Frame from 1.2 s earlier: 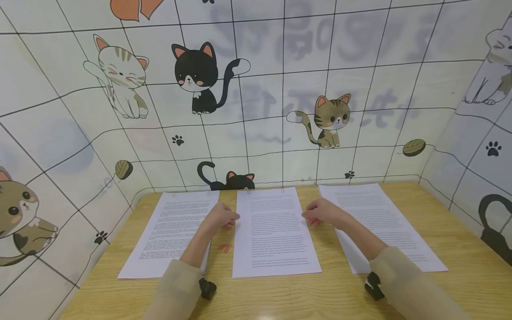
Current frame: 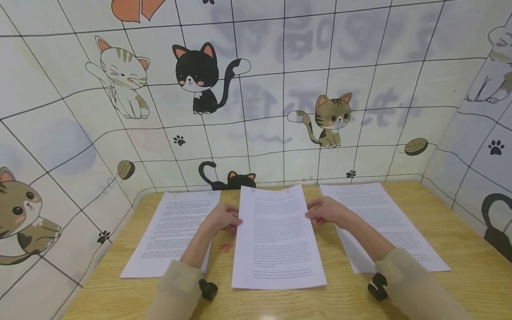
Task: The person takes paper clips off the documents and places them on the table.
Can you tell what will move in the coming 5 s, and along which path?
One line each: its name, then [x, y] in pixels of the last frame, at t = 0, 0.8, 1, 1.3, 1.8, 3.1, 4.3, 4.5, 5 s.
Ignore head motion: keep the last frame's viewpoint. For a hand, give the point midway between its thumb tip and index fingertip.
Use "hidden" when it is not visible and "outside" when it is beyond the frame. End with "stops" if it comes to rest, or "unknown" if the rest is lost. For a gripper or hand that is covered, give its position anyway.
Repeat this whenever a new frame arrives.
thin stack of printed pages: [276, 234] [283, 225] [285, 225] [287, 224] [289, 225] [287, 237] [288, 239] stops
blue paper clip: [253, 189] [254, 170] [254, 167] [256, 167] [258, 168] [239, 193] [230, 190] [228, 189] [229, 197]
pink paper clip: [288, 190] [301, 168] [303, 165] [306, 164] [309, 166] [296, 182] [297, 181] [300, 178] [304, 175]
left hand: [244, 217] [247, 215] [248, 214] [249, 214] [250, 215] [242, 192] [231, 188] [228, 187] [232, 192]
right hand: [309, 213] [319, 213] [321, 213] [324, 213] [324, 214] [318, 218] [319, 217] [322, 215] [323, 214]

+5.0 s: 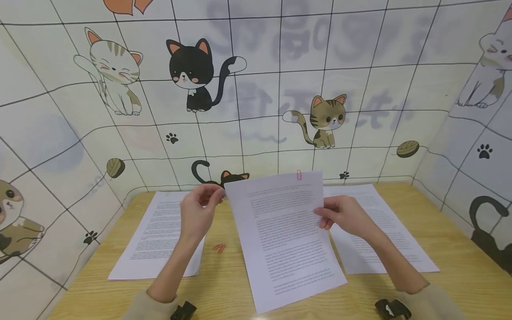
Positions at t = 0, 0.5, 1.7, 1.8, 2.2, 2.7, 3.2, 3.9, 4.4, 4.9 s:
blue paper clip: [223, 197] [224, 212] [213, 238] [213, 240] [212, 245] stops
left hand: [226, 192] [228, 207] [217, 235] [216, 236] [215, 241] [215, 239] [217, 225] [225, 201] [238, 190] [257, 182]

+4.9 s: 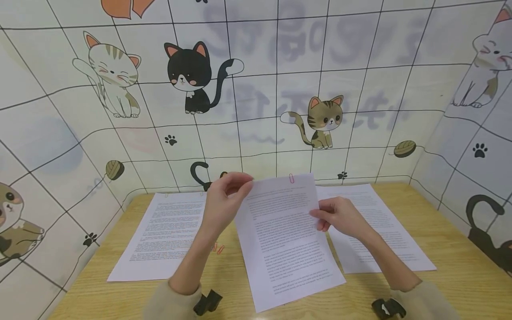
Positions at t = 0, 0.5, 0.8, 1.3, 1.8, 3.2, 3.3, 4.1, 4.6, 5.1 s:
pink paper clip: [291, 179] [290, 180] [289, 181] [286, 188] [285, 189] [252, 197] [249, 201] [227, 223] [216, 240] [212, 253]
left hand: [255, 183] [276, 178] [284, 178] [289, 185] [289, 186] [257, 196] [253, 198] [232, 220] [224, 234] [218, 249]

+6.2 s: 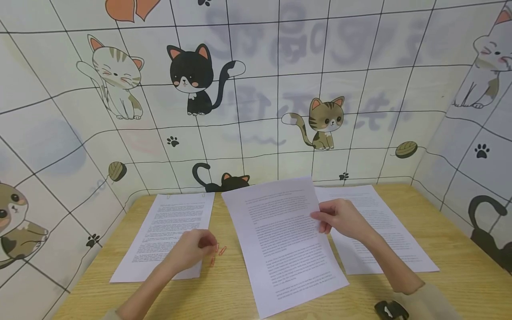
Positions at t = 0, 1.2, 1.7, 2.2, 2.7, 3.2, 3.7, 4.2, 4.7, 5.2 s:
thin stack of printed pages: [284, 242] [283, 232] [281, 220] [280, 214] [280, 212] [279, 219] [278, 227] stops
left hand: [219, 249] [245, 228] [246, 219] [245, 212] [245, 209] [247, 213] [247, 219] [247, 224] [245, 224] [238, 220]
right hand: [316, 220] [320, 215] [319, 207] [317, 207] [319, 205] [315, 208] [312, 216] [314, 220] [314, 221] [313, 210]

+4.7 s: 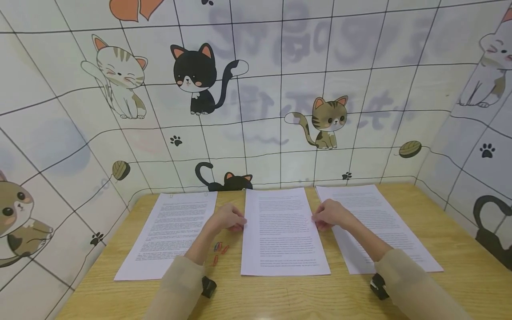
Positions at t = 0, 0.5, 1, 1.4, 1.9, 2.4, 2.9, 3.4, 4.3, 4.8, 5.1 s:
left hand: [248, 223] [241, 219] [224, 218] [207, 218] [187, 221] [169, 224] [156, 224] [149, 232] [148, 228] [139, 217] [137, 213]
right hand: [317, 221] [316, 210] [295, 208] [278, 212] [253, 220] [229, 225] [217, 225] [214, 226] [209, 226] [209, 217] [208, 213]

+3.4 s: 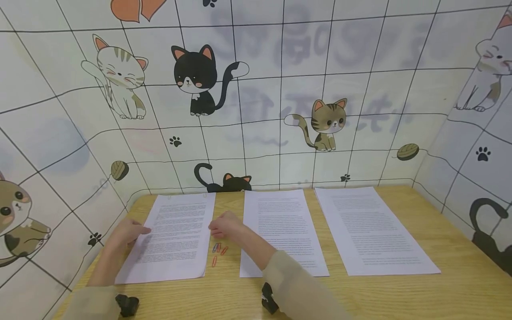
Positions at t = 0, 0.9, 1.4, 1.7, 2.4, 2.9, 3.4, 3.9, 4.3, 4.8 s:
printed pages with yellow clips: [170, 235] [172, 237] [168, 226] [168, 225] [189, 220] [213, 216] [240, 216] [265, 224] [275, 229] [280, 231]
left hand: [147, 232] [146, 229] [138, 217] [136, 214] [160, 211] [181, 209] [206, 213] [231, 225] [241, 227] [244, 219]
right hand: [213, 227] [208, 227] [209, 218] [207, 214] [229, 209] [249, 204] [275, 200] [299, 205] [309, 211] [311, 212]

